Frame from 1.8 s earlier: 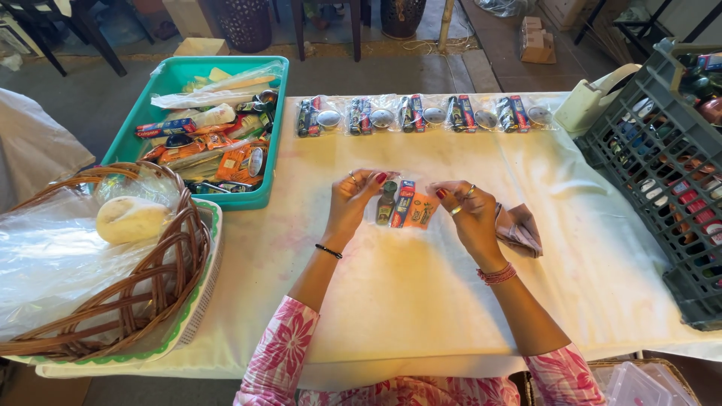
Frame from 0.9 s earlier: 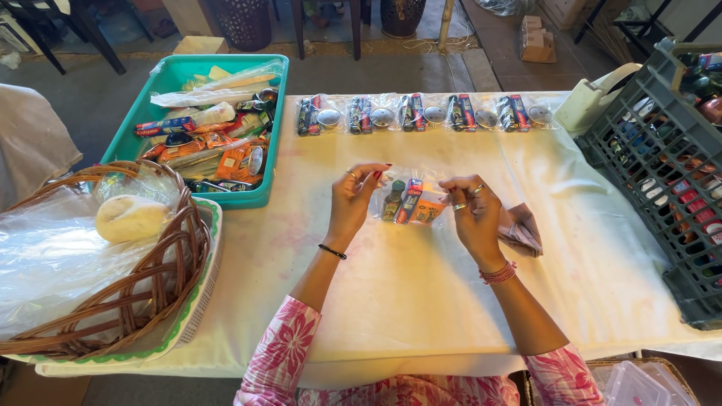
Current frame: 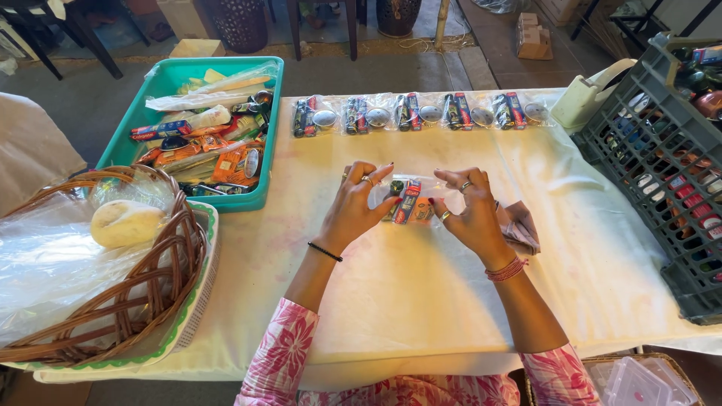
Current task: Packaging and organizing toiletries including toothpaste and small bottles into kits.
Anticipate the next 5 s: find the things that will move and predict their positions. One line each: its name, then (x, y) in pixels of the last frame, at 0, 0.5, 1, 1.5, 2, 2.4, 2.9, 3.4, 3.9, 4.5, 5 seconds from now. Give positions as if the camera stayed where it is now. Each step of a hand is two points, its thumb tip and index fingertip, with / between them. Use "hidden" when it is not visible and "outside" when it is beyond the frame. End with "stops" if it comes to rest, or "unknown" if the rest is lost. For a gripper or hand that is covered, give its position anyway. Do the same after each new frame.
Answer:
clear bag kit with bottle, toothpaste and orange packet: (408, 202) (407, 206) (397, 232) (397, 232) (384, 224) (330, 174) (297, 153) (306, 162) stops
left hand: (393, 199)/(391, 164) (382, 201)/(391, 184) (369, 196)/(377, 194) (370, 204)/(367, 199) (351, 199)/(354, 193) (258, 166)/(261, 153) (240, 171)/(265, 160) (318, 171)/(321, 175) (226, 136)/(211, 136) (247, 159)/(236, 144) (245, 163)/(217, 162)
right hand: (435, 202)/(437, 172) (437, 211)/(438, 190) (432, 199)/(429, 198) (427, 206)/(427, 200) (371, 261)/(374, 213) (322, 202)/(321, 164) (294, 180)/(298, 137) (365, 190)/(366, 159) (417, 208)/(419, 198) (424, 212)/(426, 200) (427, 211)/(429, 198)

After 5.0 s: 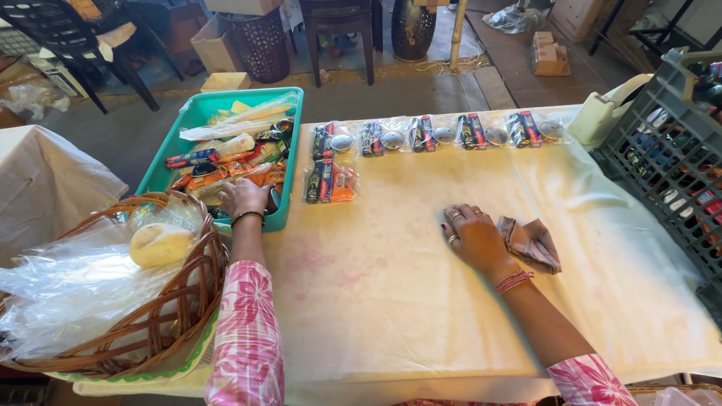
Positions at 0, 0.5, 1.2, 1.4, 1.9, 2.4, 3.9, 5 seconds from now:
small orange packet: hidden hidden (410, 239) (407, 238) (410, 238) (415, 237) (408, 224) (406, 224)
blue and red Colgate toothpaste box: (192, 159) (192, 159) (192, 159) (192, 159) (192, 159) (192, 159) (192, 159) (280, 197)
left hand: (270, 184)/(244, 184) (270, 185)/(248, 190) (393, 219)/(386, 211) (282, 165)/(270, 161) (275, 202)/(256, 204) (286, 157)/(279, 151) (224, 147)/(219, 146) (308, 158)/(299, 154)
right hand: (446, 226)/(448, 214) (449, 228)/(450, 215) (426, 245)/(420, 232) (423, 244)/(419, 232) (424, 243)/(421, 233) (429, 241)/(425, 231) (420, 244)/(416, 236) (411, 247)/(412, 236)

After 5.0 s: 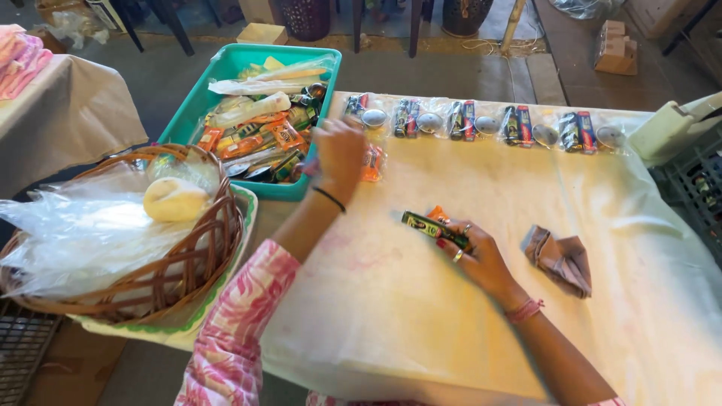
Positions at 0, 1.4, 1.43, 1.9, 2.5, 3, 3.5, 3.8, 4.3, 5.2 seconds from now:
small orange packet: (441, 218) (474, 230) (474, 230) (486, 235) (464, 224) (457, 227) (458, 245) (452, 253) (449, 258) (450, 259)
small dark green bottle: (433, 229) (444, 216) (440, 217) (413, 212) (411, 227) stops
blue and red Colgate toothpaste box: (312, 168) (376, 251) stops
brown wiping cloth: (560, 258) (560, 258) (560, 258) (582, 253) (495, 243) (460, 251) (465, 236) (460, 226) stops
left hand: (348, 129)/(340, 123) (434, 236)/(439, 205) (429, 235)/(435, 205) (412, 228)/(409, 197) (466, 258)/(449, 218) (437, 221)/(469, 225) (439, 221)/(472, 225) (445, 223)/(471, 232) stops
right hand: (444, 245)/(446, 233) (483, 249)/(471, 234) (482, 248)/(473, 230) (557, 236)/(584, 229) (463, 251)/(462, 222) (457, 263)/(451, 239) (470, 263)/(453, 235) (481, 259)/(467, 225) (470, 261)/(461, 230) (471, 263)/(463, 230)

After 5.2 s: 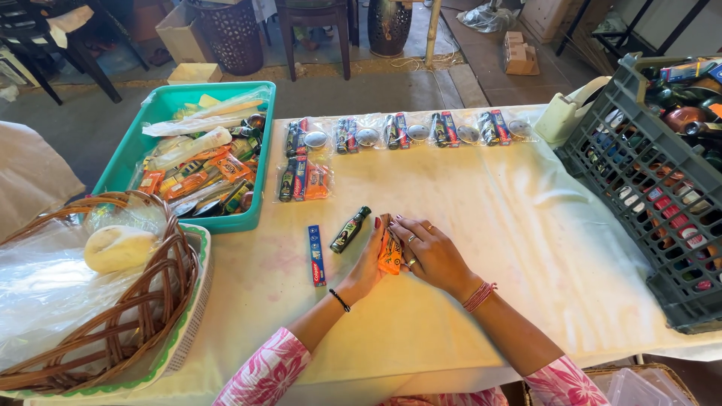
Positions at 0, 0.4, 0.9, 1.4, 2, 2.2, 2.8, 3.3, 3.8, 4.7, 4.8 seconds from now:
small orange packet: (390, 251) (393, 255) (392, 258) (392, 253) (399, 237) (406, 225) (400, 230) (399, 227) (400, 233) (416, 236) (415, 236)
brown wiping cloth: (390, 224) (397, 227) (392, 230) (400, 237) (416, 228) (394, 240) (396, 238) (397, 235) (403, 225) (438, 211) (449, 210)
left hand: (377, 219)/(400, 224) (378, 224)/(403, 234) (372, 220)/(400, 232) (370, 218)/(400, 227) (399, 256)/(400, 219) (403, 254)/(404, 229) (396, 258)/(402, 227) (396, 257)/(398, 227) (406, 249)/(406, 229) (411, 247)/(417, 236) (408, 240)/(415, 233)
right hand: (408, 251)/(394, 223) (409, 244)/(393, 225) (411, 249)/(396, 233) (407, 247)/(394, 233) (421, 232)/(409, 218) (413, 250)/(394, 238) (415, 251)/(389, 237) (411, 248)/(392, 232) (414, 240)/(400, 226) (442, 206)/(436, 207) (454, 200)/(449, 200)

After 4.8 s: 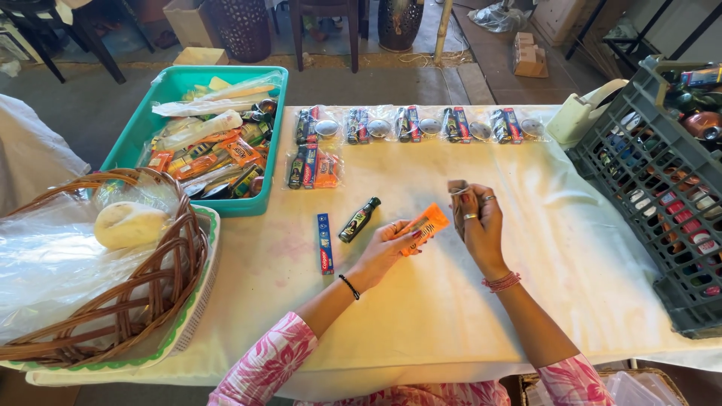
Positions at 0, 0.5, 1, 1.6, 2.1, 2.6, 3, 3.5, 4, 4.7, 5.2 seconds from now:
small orange packet: (422, 229) (414, 224) (404, 223) (409, 232) (409, 229) (411, 230) (411, 231) (395, 217) (395, 215) (393, 233) (404, 251)
brown wiping cloth: (460, 203) (433, 222) (446, 211) (431, 219) (449, 218) (431, 225) (424, 225) (431, 231) (415, 241) (400, 243) (422, 229)
left hand: (416, 233)/(423, 227) (408, 227)/(416, 219) (394, 224)/(405, 214) (391, 213)/(406, 249) (404, 222)/(424, 224) (407, 227)/(418, 225) (404, 226)/(411, 223) (392, 215)/(394, 211) (392, 217)/(395, 211) (385, 221)/(405, 227) (400, 220)/(426, 227)
right hand: (465, 194)/(459, 194) (435, 216)/(433, 201) (444, 212)/(441, 200) (426, 221)/(424, 209) (453, 210)/(449, 197) (432, 221)/(427, 207) (424, 228)/(419, 213) (435, 225)/(432, 210) (419, 237)/(418, 224) (412, 254)/(398, 244) (416, 244)/(415, 226)

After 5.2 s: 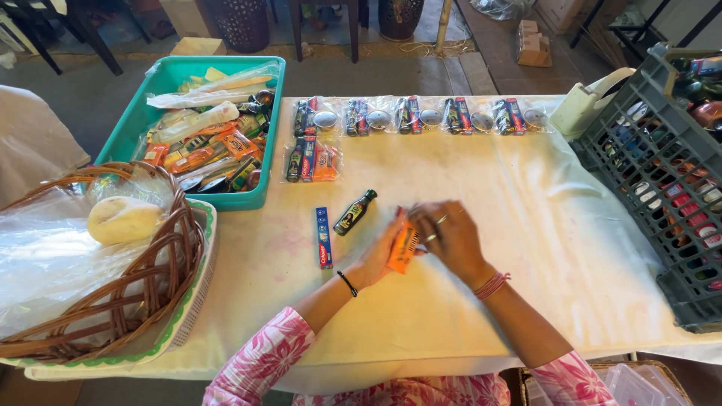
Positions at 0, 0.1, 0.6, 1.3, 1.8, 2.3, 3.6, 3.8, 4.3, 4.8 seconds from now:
small orange packet: (403, 246) (414, 254) (393, 218) (396, 213) (384, 209) (394, 217) (414, 230) (410, 230) (425, 237) (405, 235)
brown wiping cloth: (421, 223) (424, 227) (398, 242) (412, 229) (441, 214) (422, 224) (414, 221) (444, 201) (432, 207) (414, 234)
left hand: (398, 215)/(425, 221) (412, 232)/(428, 233) (383, 204)/(400, 192) (391, 207)/(409, 201) (379, 201)/(390, 194) (404, 220)/(393, 208) (413, 230)/(411, 216) (409, 225)/(413, 209) (421, 244)/(414, 204) (400, 215)/(414, 236)
right hand: (415, 239)/(413, 221) (428, 217)/(426, 204) (396, 249)/(392, 239) (429, 235)/(413, 212) (449, 214)/(442, 197) (422, 224)/(423, 218) (425, 226)/(411, 211) (447, 205)/(444, 195) (434, 211)/(428, 204) (408, 239)/(409, 226)

